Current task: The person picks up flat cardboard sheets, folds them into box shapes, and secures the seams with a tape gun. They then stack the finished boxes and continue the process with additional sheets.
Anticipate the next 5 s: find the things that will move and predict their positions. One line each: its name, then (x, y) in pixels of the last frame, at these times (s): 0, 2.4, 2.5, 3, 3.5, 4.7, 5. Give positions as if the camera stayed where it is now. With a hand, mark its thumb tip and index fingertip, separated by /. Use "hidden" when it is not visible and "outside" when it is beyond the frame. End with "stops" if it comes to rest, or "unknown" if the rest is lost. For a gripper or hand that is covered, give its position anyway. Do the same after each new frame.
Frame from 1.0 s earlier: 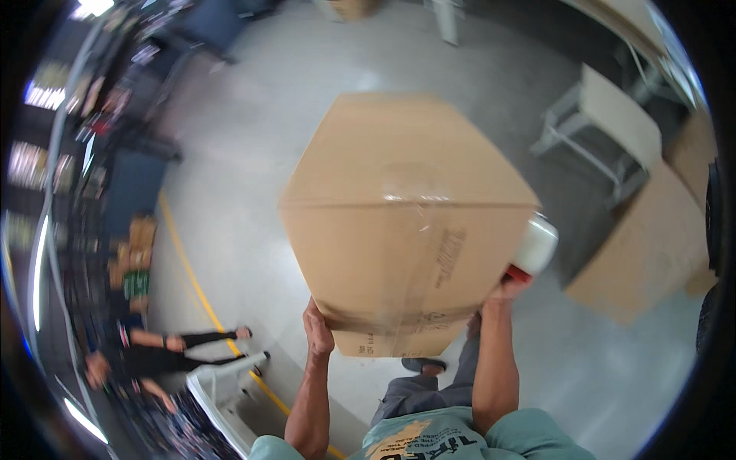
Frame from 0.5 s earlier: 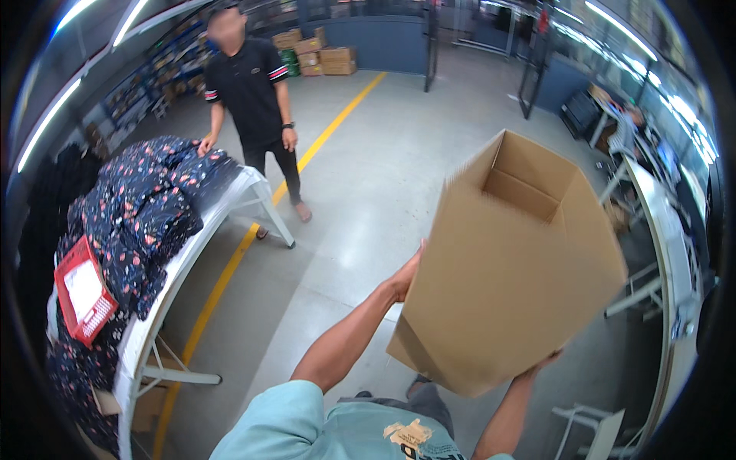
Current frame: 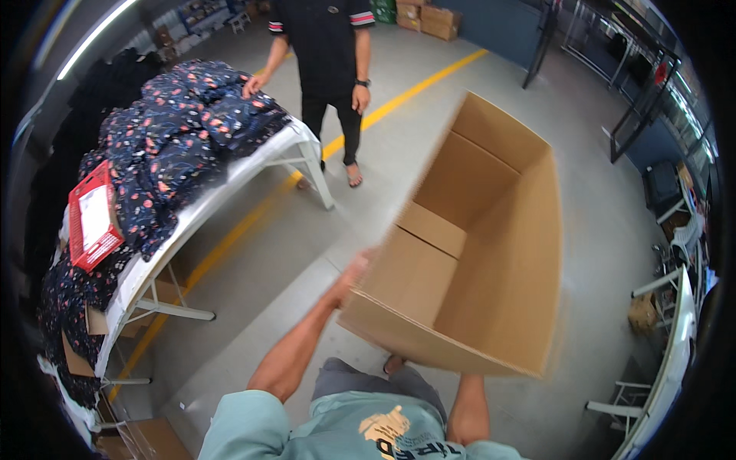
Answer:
open cardboard box: (462, 247) hidden (386, 333) stops
right hand: (496, 326)/(489, 309) outside unknown

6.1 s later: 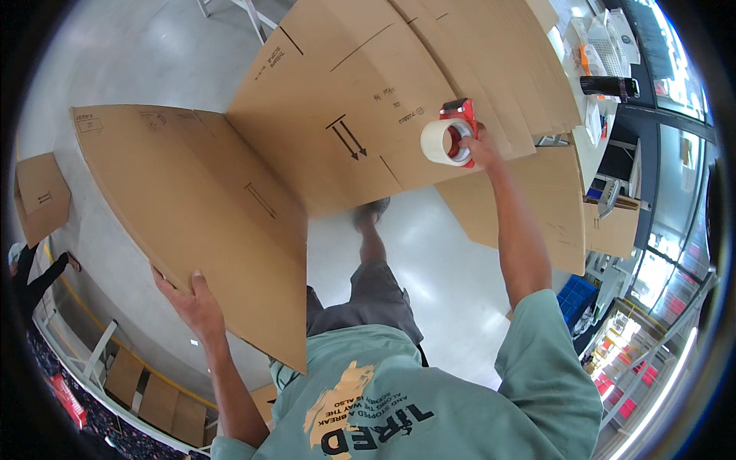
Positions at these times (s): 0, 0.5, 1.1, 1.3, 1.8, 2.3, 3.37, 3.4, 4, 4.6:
red tape gun: (450, 137) (386, 275) (391, 262) (391, 251) (454, 114) (454, 155) (477, 117) (477, 117) (492, 114) (474, 162)
flat cardboard sheet: (201, 219) (187, 166) (160, 197) (159, 196) (150, 207) (152, 193) (151, 213) (150, 214) (180, 174) (239, 137)
flat cardboard sheet: (345, 115) (272, 138) (239, 194) (240, 190) (225, 195) (230, 189) (163, 206) (163, 207) (196, 166) (265, 123)
flat cardboard sheet: hidden (407, 96) (407, 96) (407, 96) (407, 96) (390, 111) (244, 196) (243, 197) (280, 180) (323, 133)
flat cardboard sheet: hidden hidden hidden hidden hidden (396, 92) (396, 92) (396, 92) (401, 101) (378, 96)
left hand: (192, 272)/(161, 257) (246, 208)/(215, 182) (221, 225)/(190, 197) (218, 225)/(190, 200) (212, 233)/(182, 206) (217, 224)/(180, 196) (220, 232)/(190, 207) (219, 232)/(189, 207) (262, 186)/(247, 183) (350, 162)/(300, 129)
right hand: (461, 144)/(460, 123) (406, 280)/(389, 254) (408, 271)/(391, 258) (408, 257)/(396, 233) (462, 117)/(466, 113) (467, 165)/(464, 156) (486, 120)/(492, 113) (485, 119)/(491, 112) (503, 119)/(498, 114) (493, 175)/(484, 167)

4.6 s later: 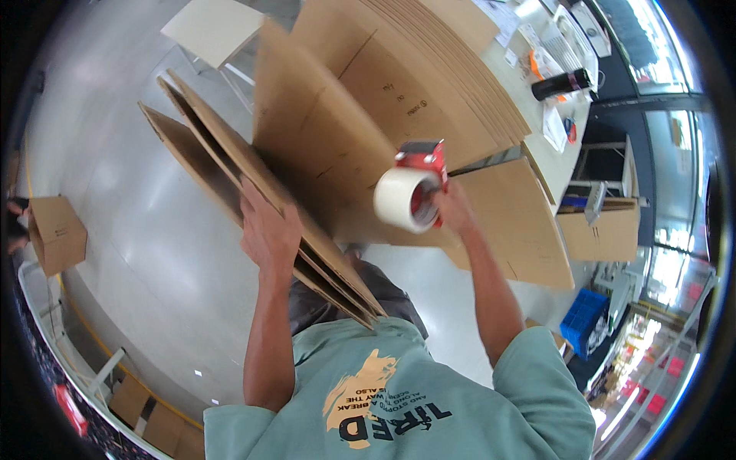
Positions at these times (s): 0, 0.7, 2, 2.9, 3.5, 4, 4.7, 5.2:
red tape gun: (412, 190) (417, 169) (444, 147) (398, 221) (396, 220) (394, 221) (398, 217) (427, 149)
flat cardboard sheet: (219, 186) (203, 209) (260, 153) (246, 162) (248, 165) (248, 165) (245, 165) (242, 164)
flat cardboard sheet: (235, 175) (219, 202) (274, 141) (267, 153) stops
flat cardboard sheet: (259, 182) (231, 198) (284, 138) (281, 148) stops
flat cardboard sheet: (322, 144) (274, 202) (285, 134) (284, 146) stops
flat cardboard sheet: (385, 92) (385, 92) (355, 118) (312, 153) (311, 149) (309, 148) (315, 144) (298, 144)
left hand: (285, 202)/(247, 180) (263, 226)/(222, 201) (315, 178)/(279, 146) (313, 173)/(270, 154) (315, 172)/(271, 152) (315, 172)/(271, 152) stops
right hand: (430, 199)/(424, 193) (430, 167)/(432, 155) (459, 153)/(450, 135) (411, 226)/(399, 216) (411, 225)/(398, 217) (410, 225)/(398, 216) (412, 222)/(399, 215) (442, 152)/(442, 145)

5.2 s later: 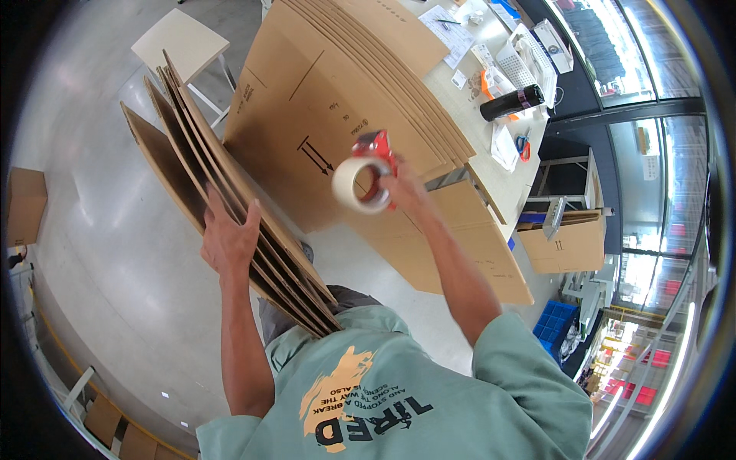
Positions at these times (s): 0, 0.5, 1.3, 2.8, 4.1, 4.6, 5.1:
red tape gun: (365, 176) (390, 160) (369, 222) (434, 191) (396, 202) (399, 196) (402, 189)
flat cardboard sheet: (184, 193) (183, 193) (185, 185) (187, 194) (203, 219) (227, 233) (232, 235)
flat cardboard sheet: (204, 184) (205, 185) (207, 180) (209, 185) (288, 190) (289, 187) (300, 187)
flat cardboard sheet: (219, 178) (217, 181) (224, 177) (304, 173) hidden hidden hidden
flat cardboard sheet: (316, 132) (307, 137) (272, 162) hidden hidden hidden hidden
left hand: (252, 205)/(207, 185) (254, 206)/(209, 186) (255, 201)/(209, 183) (232, 218)/(199, 181) (216, 227)/(209, 194) (239, 237)/(203, 224) (282, 270)/(244, 256)
right hand: (378, 179)/(380, 171) (399, 161)/(401, 152) (379, 225)/(364, 214) (441, 198)/(434, 189) (402, 201)/(383, 187) (403, 195)/(389, 187) (407, 188)/(394, 182)

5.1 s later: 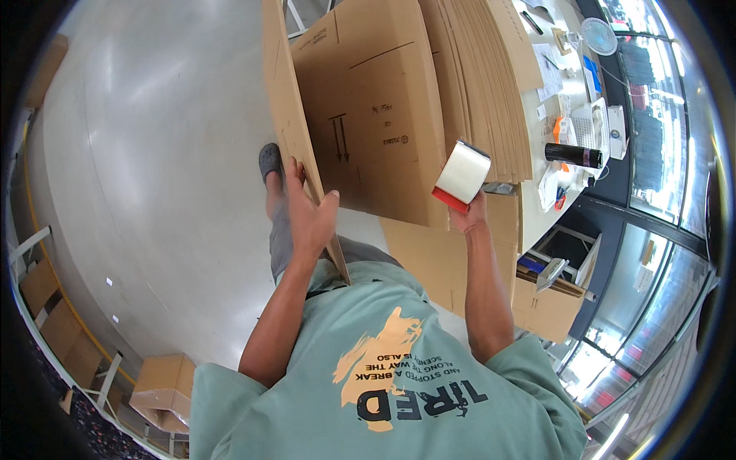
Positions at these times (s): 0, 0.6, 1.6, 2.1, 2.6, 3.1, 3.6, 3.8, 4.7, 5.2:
red tape gun: (462, 176) (465, 173) (469, 171) (475, 167) (471, 168) (374, 209) (340, 234) (351, 235) (440, 180) (375, 226)
flat cardboard sheet: (293, 132) (289, 132) (290, 132) (293, 135) (296, 133) (308, 121) (288, 30) (298, 86) (330, 77) (365, 74)
flat cardboard sheet: (368, 127) (371, 124) (379, 114) (403, 111) (400, 102) (313, 114) (320, 128) (326, 116) (340, 79) (370, 74)
flat cardboard sheet: hidden hidden hidden hidden hidden (413, 114) (403, 120) (411, 117) (371, 103) (378, 75)
flat cardboard sheet: hidden hidden hidden hidden hidden hidden hidden (453, 110) (420, 96) (383, 87)
left hand: (329, 191)/(291, 161) (334, 189)/(294, 157) (344, 184)/(298, 164) (365, 179)/(307, 175) (370, 178)/(312, 174) (409, 59)/(413, 39) (427, 94)/(448, 90) (435, 92)/(446, 89) (433, 63)/(435, 63) (440, 73)/(464, 78)
right hand: (467, 177)/(457, 166) (469, 175)/(459, 164) (474, 174)/(463, 163) (481, 168)/(468, 156) (478, 168)/(463, 157) (385, 217)/(354, 198) (346, 243)/(335, 228) (357, 244)/(350, 226) (447, 194)/(442, 184) (385, 243)/(384, 217)

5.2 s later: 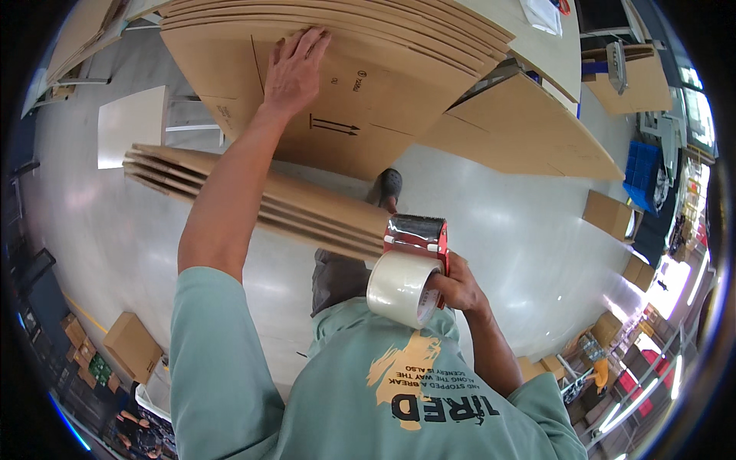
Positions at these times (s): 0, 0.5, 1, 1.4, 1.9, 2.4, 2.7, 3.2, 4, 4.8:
red tape gun: (408, 274) (393, 293) (397, 281) (420, 80) (429, 76) (421, 82) (427, 96) (424, 204) (428, 66) (412, 124)
flat cardboard sheet: (265, 225) (254, 270) (241, 256) (246, 264) (244, 272) (246, 275) (246, 276) (247, 279) (255, 291) (256, 281)
flat cardboard sheet: (267, 214) (263, 249) (255, 238) (251, 254) (247, 260) (249, 263) (250, 264) (251, 265) (258, 280) (261, 270)
flat cardboard sheet: (270, 204) (271, 232) (266, 222) (254, 244) (249, 252) (251, 254) (251, 254) (253, 255) (259, 271) (264, 261)
flat cardboard sheet: (287, 195) (299, 209) (285, 209) (255, 237) (249, 245) (251, 247) (251, 248) (252, 249) (259, 265) (264, 254)
flat cardboard sheet: (328, 98) (332, 103) (264, 213) (245, 240) (236, 239) (235, 243) (233, 252) (215, 296) (239, 280) (235, 275)
flat cardboard sheet: hidden hidden (313, 93) (313, 93) (313, 93) (308, 96) (308, 103) (284, 140) (299, 207) (304, 198)
left hand: (310, 64)/(328, 37) (298, 38)/(316, 23) (277, 154)/(269, 159) (261, 230)/(261, 232) (259, 240)/(258, 247) (257, 240)/(257, 246) (256, 237)/(254, 239) (234, 216)/(222, 197) (264, 244)/(262, 253) (268, 214)/(263, 218)
right hand: (425, 281)/(412, 252) (406, 298)/(396, 267) (414, 288)/(404, 261) (444, 92)/(432, 81) (442, 76)/(433, 39) (437, 80)/(421, 48) (450, 101)/(432, 67) (444, 213)/(430, 177) (445, 68)/(446, 20) (425, 125)/(419, 108)

